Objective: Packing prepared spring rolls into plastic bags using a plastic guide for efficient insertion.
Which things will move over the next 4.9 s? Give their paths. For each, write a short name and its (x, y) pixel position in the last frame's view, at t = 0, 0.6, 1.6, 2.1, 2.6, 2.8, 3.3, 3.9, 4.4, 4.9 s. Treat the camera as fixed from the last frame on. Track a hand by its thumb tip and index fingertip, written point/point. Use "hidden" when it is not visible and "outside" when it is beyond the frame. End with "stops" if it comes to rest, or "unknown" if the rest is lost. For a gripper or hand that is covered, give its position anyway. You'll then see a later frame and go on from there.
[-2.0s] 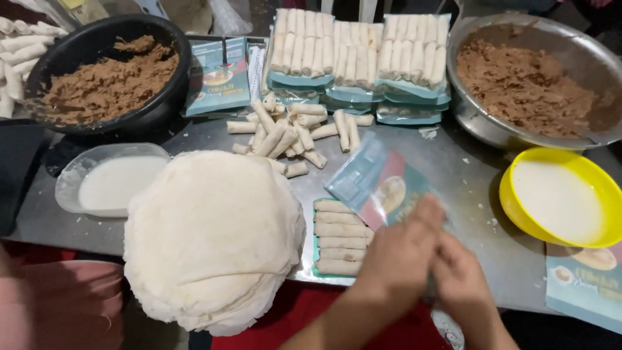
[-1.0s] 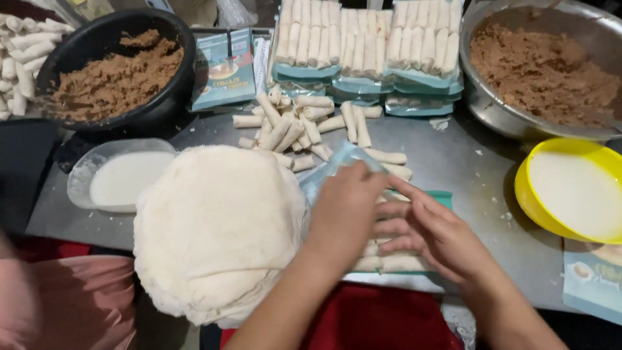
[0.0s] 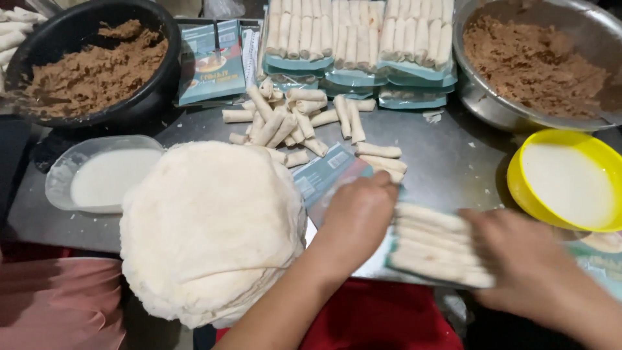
green plastic guide sheet: (447, 248) (477, 215) (470, 232) (459, 209) (562, 65) (391, 157) (391, 157) (398, 193) (417, 253) (416, 238)
teal printed plastic bag: (335, 183) (366, 201) (394, 190) (444, 233) (441, 200) (424, 199) (392, 201) (353, 31) stops
batch of spring rolls: (439, 245) (458, 227) (407, 194) (442, 240) (442, 197) (425, 194) (384, 195) (353, 28) stops
left hand: (368, 208)/(378, 211) (435, 236)/(469, 192) (447, 297)/(453, 246) (433, 263)/(403, 187) (430, 219)/(420, 186) (417, 211)/(409, 189) (400, 206)/(377, 169) (372, 221)/(370, 228) (386, 277)/(388, 232) (370, 233)/(361, 216)
right hand: (480, 288)/(463, 210) (472, 280)/(455, 202) (476, 247)/(471, 225) (451, 180)/(480, 198) (612, 98)/outside (507, 168)/(517, 110) (433, 197)/(414, 183) (355, 69)/(359, 76) (375, 186)/(378, 147) (393, 212)/(389, 210)

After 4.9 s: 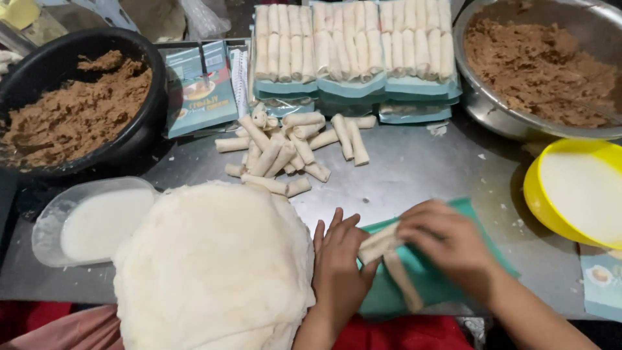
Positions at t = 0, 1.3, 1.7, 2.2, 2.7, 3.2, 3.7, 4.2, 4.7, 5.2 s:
green plastic guide sheet: (432, 264) (424, 253) stops
spring roll: (362, 122) (362, 122) (362, 122) (362, 122) (344, 123) (400, 168) hidden hidden hidden hidden
left hand: (382, 258)/(370, 239) (403, 304)/(384, 222) (382, 267)/(373, 210) (410, 303)/(372, 224) (404, 294)/(378, 224) (408, 295)/(383, 220) (400, 282)/(376, 219) (317, 253)/(311, 212) (425, 279)/(376, 207) (402, 279)/(359, 211)
right hand: (405, 235)/(400, 231) (410, 294)/(409, 267) (418, 291)/(419, 279) (382, 186)/(370, 171) (353, 131)/(342, 119) (402, 179)/(393, 170) (374, 194)/(371, 182) (414, 239)/(396, 228) (349, 189)/(338, 155) (416, 225)/(415, 203)

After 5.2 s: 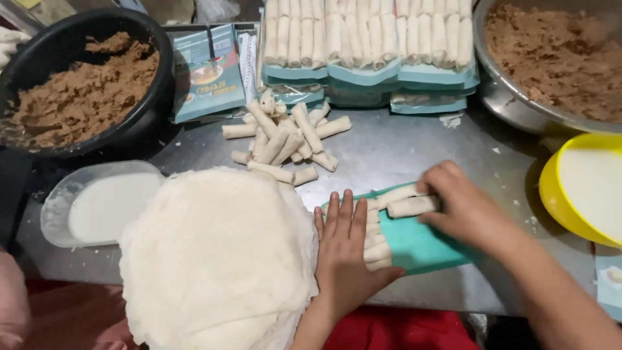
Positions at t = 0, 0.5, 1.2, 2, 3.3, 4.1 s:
left hand: (407, 272)/(366, 202) (408, 280)/(371, 205) (406, 289)/(374, 211) (412, 243)/(403, 205) (419, 270)/(411, 202) (416, 267)/(408, 206)
right hand: (423, 219)/(423, 197) (273, 125)/(281, 98) (427, 173)/(420, 157) (457, 215)/(449, 211) (427, 239)/(425, 232) (432, 204)/(454, 188)

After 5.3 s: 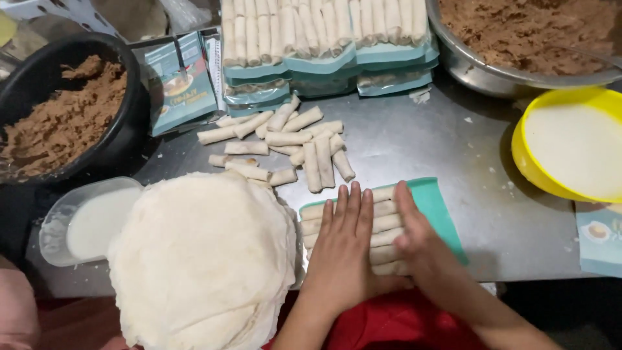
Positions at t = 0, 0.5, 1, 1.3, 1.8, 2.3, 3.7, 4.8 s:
green plastic guide sheet: (423, 216) (423, 216) (423, 216) (423, 216) (423, 216) (423, 216) (409, 216) (474, 226)
teal printed plastic bag: (181, 92) (181, 92) (181, 83) (199, 83) (362, 215) (366, 215) (323, 187) (388, 184)
batch of spring rolls: (374, 233) (361, 246) (361, 246) (361, 246) (361, 246) (361, 246) (359, 246) (470, 218)
left hand: (412, 288)/(368, 192) (302, 238)/(309, 178) (179, 124)/(187, 127) (209, 115)/(200, 119) (355, 233)/(346, 237) (442, 259)/(441, 262) (316, 188)/(316, 168) (464, 312)/(475, 277)
right hand: (405, 234)/(400, 188) (458, 211)/(459, 170) (431, 214)/(428, 183) (434, 208)/(433, 185) (393, 241)/(401, 256) (441, 228)/(412, 225) (401, 278)/(352, 200) (485, 287)/(495, 181)

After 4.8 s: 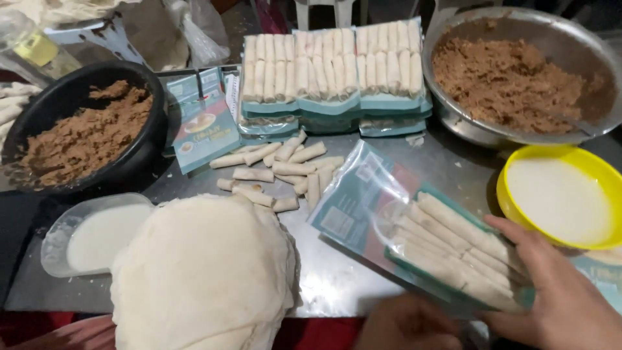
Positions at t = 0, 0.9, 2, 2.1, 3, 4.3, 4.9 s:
green plastic guide sheet: (462, 258) (445, 237) hidden hidden (370, 157) stops
teal printed plastic bag: (384, 214) (365, 206) (401, 245) (381, 242) (373, 249) (362, 243) (371, 250)
batch of spring rolls: (459, 251) (378, 220) (406, 249) (381, 244) (373, 249) (362, 243) (369, 245)
left hand: (451, 335)/(462, 304) (418, 312)/(418, 239) (433, 218)/(408, 202) (432, 234)/(395, 192) (401, 337)/(377, 296) (386, 335)/(378, 346) (379, 307)/(392, 288)
right hand: (472, 319)/(481, 218) (448, 259)/(440, 287) unknown

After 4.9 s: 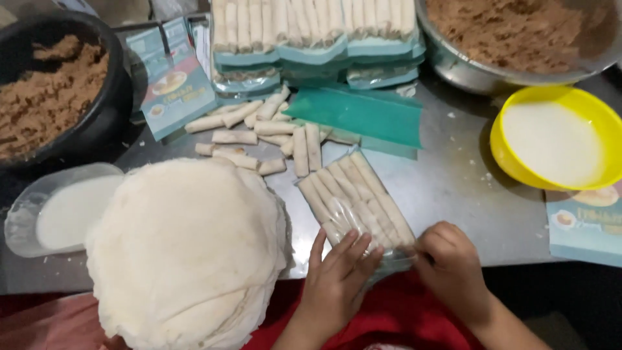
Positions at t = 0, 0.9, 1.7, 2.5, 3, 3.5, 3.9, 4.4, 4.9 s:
green plastic guide sheet: (355, 115) (348, 118) (354, 195) stops
teal printed plastic bag: (358, 214) hidden (387, 18) stops
batch of spring rolls: (356, 209) hidden (386, 14) stops
spring roll: hidden hidden hidden hidden hidden hidden hidden (347, 147) (364, 157)
left hand: (368, 269)/(380, 250) (362, 160)/(367, 158) (357, 234)/(317, 187) (363, 254)/(339, 193) (359, 233)/(327, 186) (371, 269)/(339, 198) (367, 266)/(346, 206) (377, 279)/(343, 190) (371, 266)/(343, 193)

